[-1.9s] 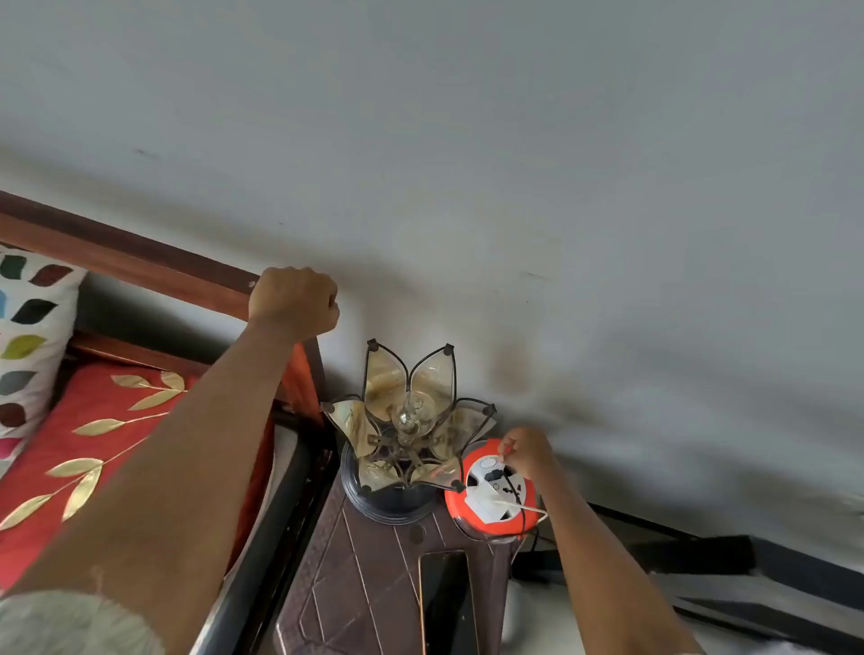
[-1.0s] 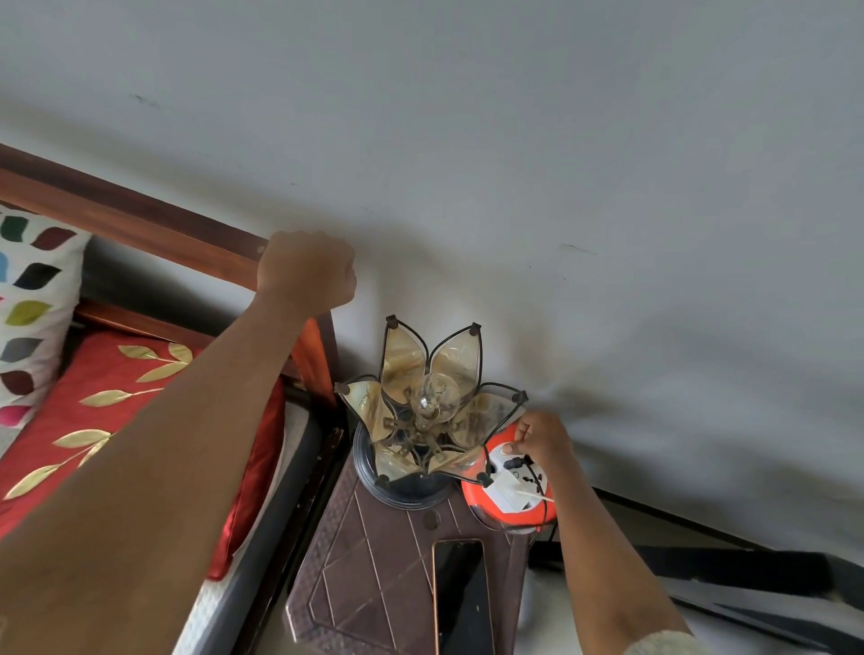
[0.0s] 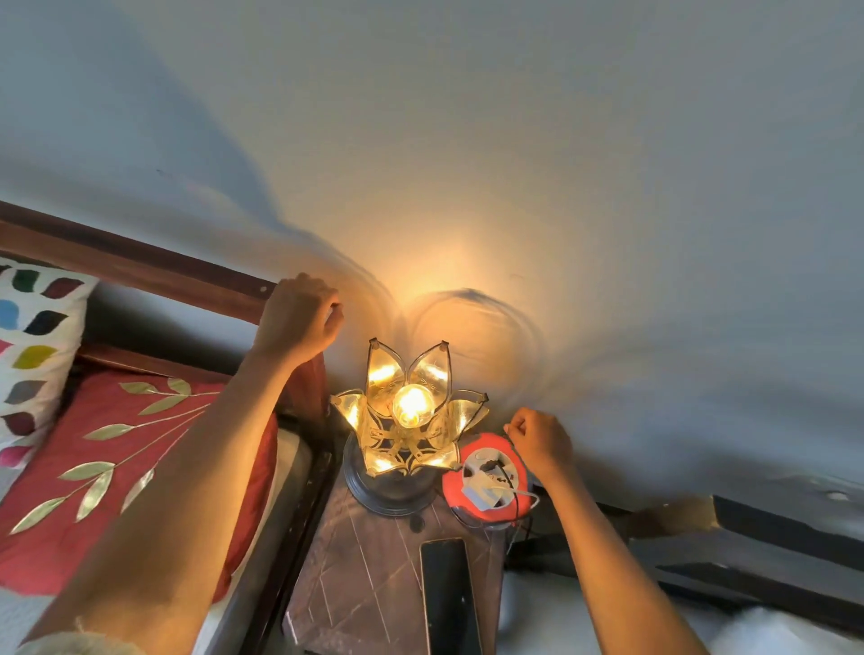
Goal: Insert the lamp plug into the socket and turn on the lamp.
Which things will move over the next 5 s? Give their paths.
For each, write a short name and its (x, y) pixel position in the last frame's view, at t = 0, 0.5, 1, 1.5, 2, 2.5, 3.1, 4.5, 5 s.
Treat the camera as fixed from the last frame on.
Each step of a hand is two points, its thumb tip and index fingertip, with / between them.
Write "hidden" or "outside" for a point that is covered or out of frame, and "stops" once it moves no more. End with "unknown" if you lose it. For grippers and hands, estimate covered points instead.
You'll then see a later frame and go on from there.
round white wall knob: (838, 496) (838, 496) (838, 496) (838, 496) (850, 493) (863, 490) (831, 489) (835, 487) (843, 490)
left hand: (335, 304)/(327, 310) (484, 365)/(477, 362) (764, 423)/(753, 417) outside outside (819, 394)/outside (824, 396)/outside stops
right hand: (508, 423)/(514, 433) (547, 416)/(553, 425) (715, 380)/(710, 384) outside outside outside (848, 479)/(835, 485) (838, 490)/(847, 480) (844, 493)/(859, 487)

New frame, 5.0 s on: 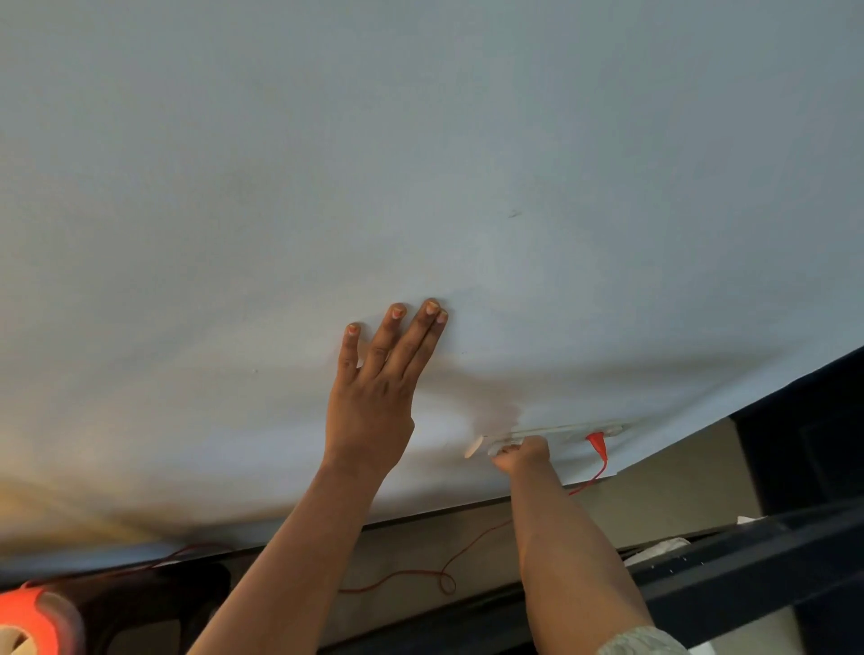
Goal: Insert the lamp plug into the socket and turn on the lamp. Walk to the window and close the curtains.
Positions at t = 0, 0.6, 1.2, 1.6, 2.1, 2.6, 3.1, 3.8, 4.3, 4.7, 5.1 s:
left hand: (376, 385)/(434, 313) (379, 404)/(432, 321) outside unknown
right hand: (520, 449)/(522, 442) (455, 424)/(474, 408) (101, 515)/(179, 410) outside unknown

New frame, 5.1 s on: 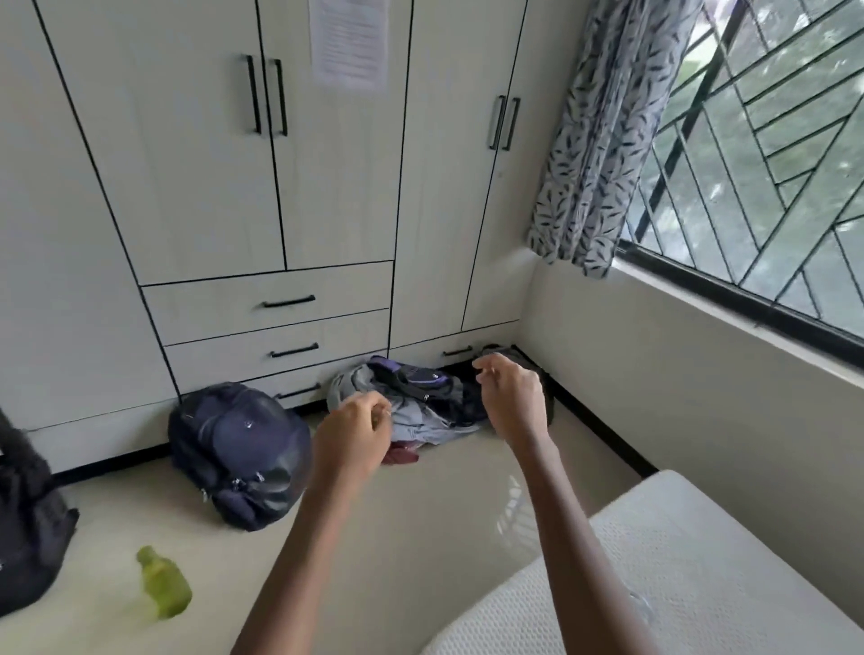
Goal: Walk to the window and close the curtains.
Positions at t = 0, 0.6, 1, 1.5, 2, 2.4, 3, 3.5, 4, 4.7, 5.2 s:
left hand: (383, 409)/(387, 406) (413, 236)/(415, 222) (498, 214)/(503, 199) (609, 174)/(615, 161) (702, 172)/(711, 159) (767, 202)/(779, 174) outside outside outside outside outside
right hand: (489, 372)/(474, 365) (465, 244)/(459, 241) (541, 217)/(536, 212) (657, 180)/(652, 176) (737, 172)/(735, 169) (819, 196)/(819, 193) outside outside outside outside unknown

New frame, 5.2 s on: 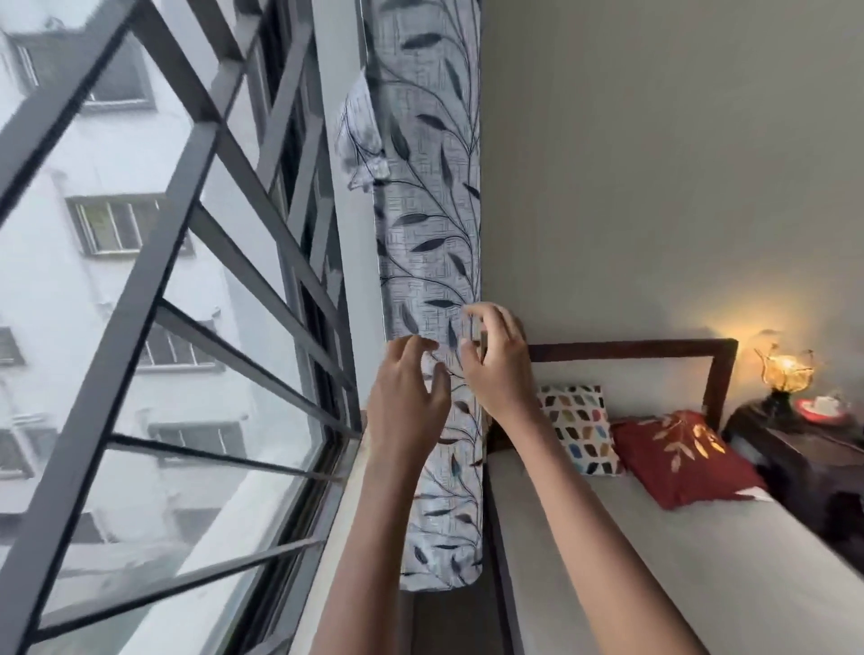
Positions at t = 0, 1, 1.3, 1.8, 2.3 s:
grey leaf-patterned curtain: (429, 277) (410, 160) (385, 180) (396, 157) (387, 84)
left hand: (440, 363)/(438, 345) (423, 246)/(437, 184) (430, 237)/(414, 222) (401, 226)/(422, 163) (406, 135)/(397, 123)
right hand: (469, 338)/(467, 311) (432, 267)/(428, 246) (415, 273)/(412, 259) (441, 188)/(470, 174) (404, 93)/(387, 121)

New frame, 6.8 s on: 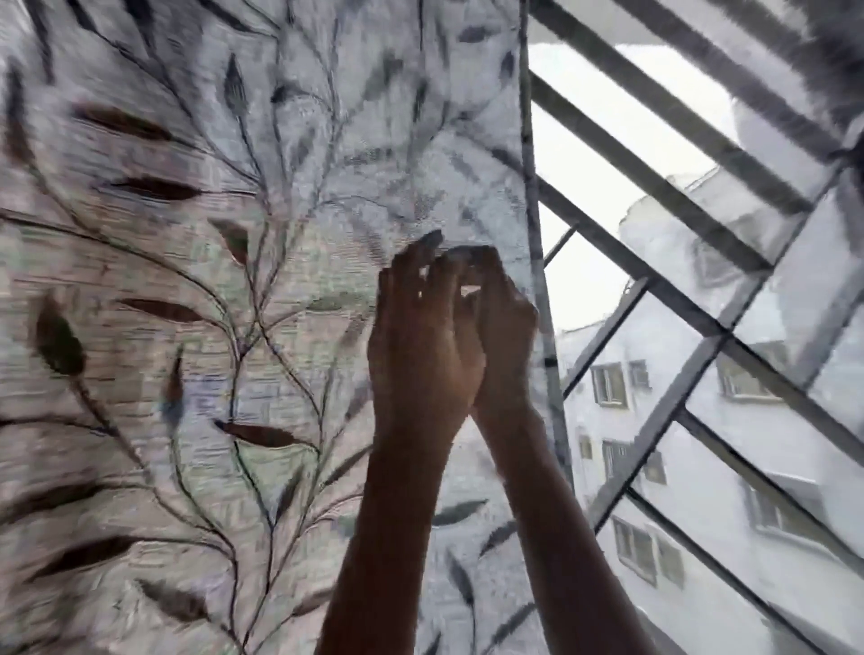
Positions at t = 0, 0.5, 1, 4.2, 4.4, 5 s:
grey leaf-patterned curtain: (270, 324) (270, 324) hidden hidden (466, 103) outside

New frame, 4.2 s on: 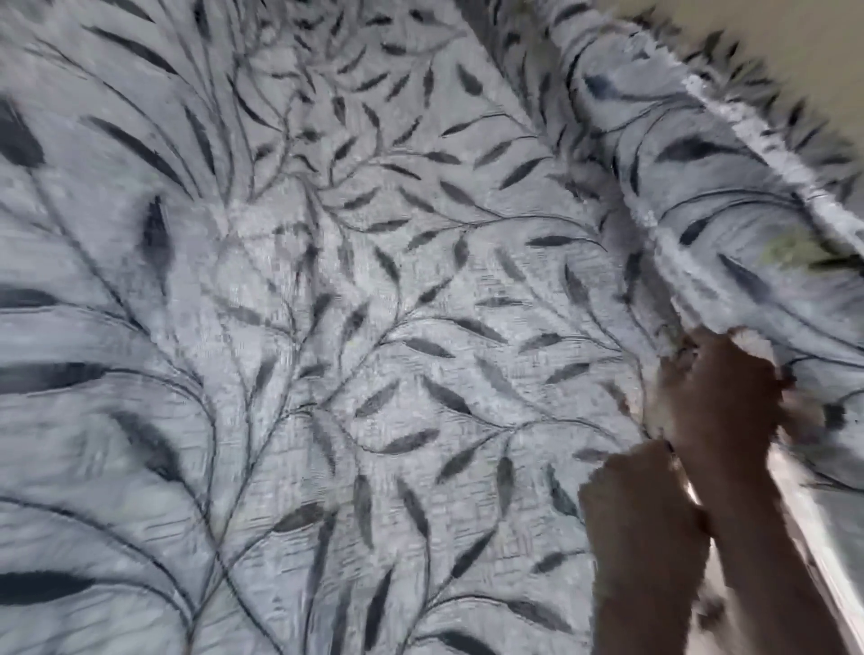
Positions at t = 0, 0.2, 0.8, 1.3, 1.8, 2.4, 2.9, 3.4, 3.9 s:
grey leaf-patterned curtain: hidden (321, 319) (179, 240) (179, 240) (179, 240) outside outside outside outside
grey leaf-patterned curtain: (749, 230) (774, 269) (680, 258) (680, 258) hidden hidden hidden hidden hidden
right hand: (677, 360)/(682, 350) (654, 358)/(673, 324) (342, 194)/(384, 160) (145, 155)/(163, 122) (54, 202)/(79, 135) outside outside outside outside

